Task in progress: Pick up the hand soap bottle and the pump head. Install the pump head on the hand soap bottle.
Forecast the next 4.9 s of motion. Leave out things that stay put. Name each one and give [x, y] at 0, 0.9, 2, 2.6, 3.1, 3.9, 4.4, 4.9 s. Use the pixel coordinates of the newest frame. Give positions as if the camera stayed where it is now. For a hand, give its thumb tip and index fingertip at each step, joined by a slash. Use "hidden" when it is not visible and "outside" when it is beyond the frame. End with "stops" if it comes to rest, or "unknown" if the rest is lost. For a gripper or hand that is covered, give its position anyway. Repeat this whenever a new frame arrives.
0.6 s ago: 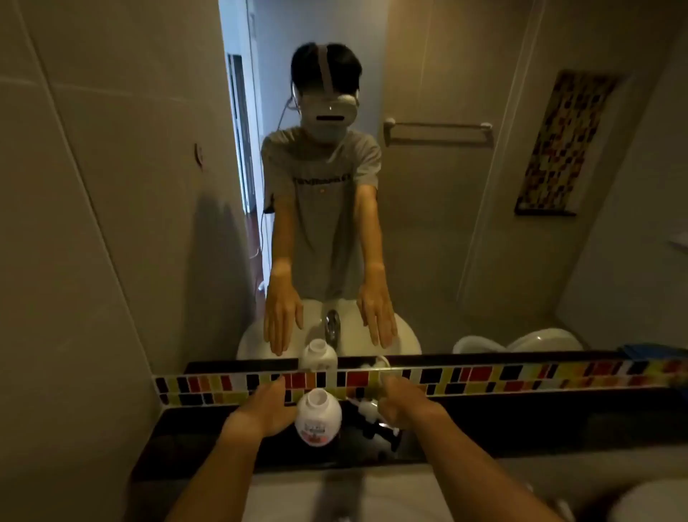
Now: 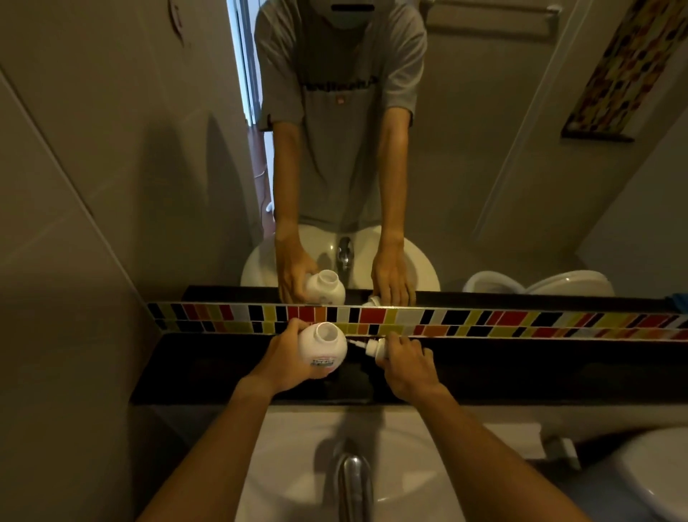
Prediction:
white hand soap bottle: [323, 348] [337, 394] [344, 392] [367, 426] [379, 435] [367, 406] stops
white pump head: [376, 349] [381, 377] [389, 326] [409, 329] [417, 332] [415, 321] [415, 320] [400, 319]
left hand: [331, 373]/[314, 331] [347, 420]/[337, 357] [377, 404]/[338, 353] [375, 422]/[374, 386] [373, 414]/[381, 385] [406, 416]/[363, 355] [404, 411]/[363, 351] [376, 375]/[361, 354]
right hand: [382, 366]/[385, 342] [366, 402]/[376, 336] [361, 347]/[370, 351] [368, 346]/[356, 345] [396, 337]/[369, 340] [378, 318]/[373, 325] [376, 330]/[381, 321] [394, 339]/[385, 322]

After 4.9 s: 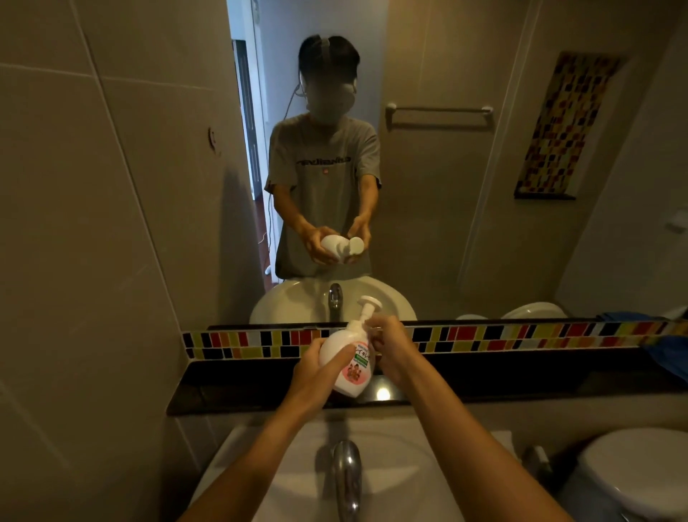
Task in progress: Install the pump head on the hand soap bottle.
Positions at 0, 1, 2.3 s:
left hand: [351, 346]/[342, 337] [348, 355]/[343, 346] [334, 343]/[341, 338]
right hand: [363, 326]/[358, 320] [354, 330]/[348, 334] [374, 281]/[351, 290]

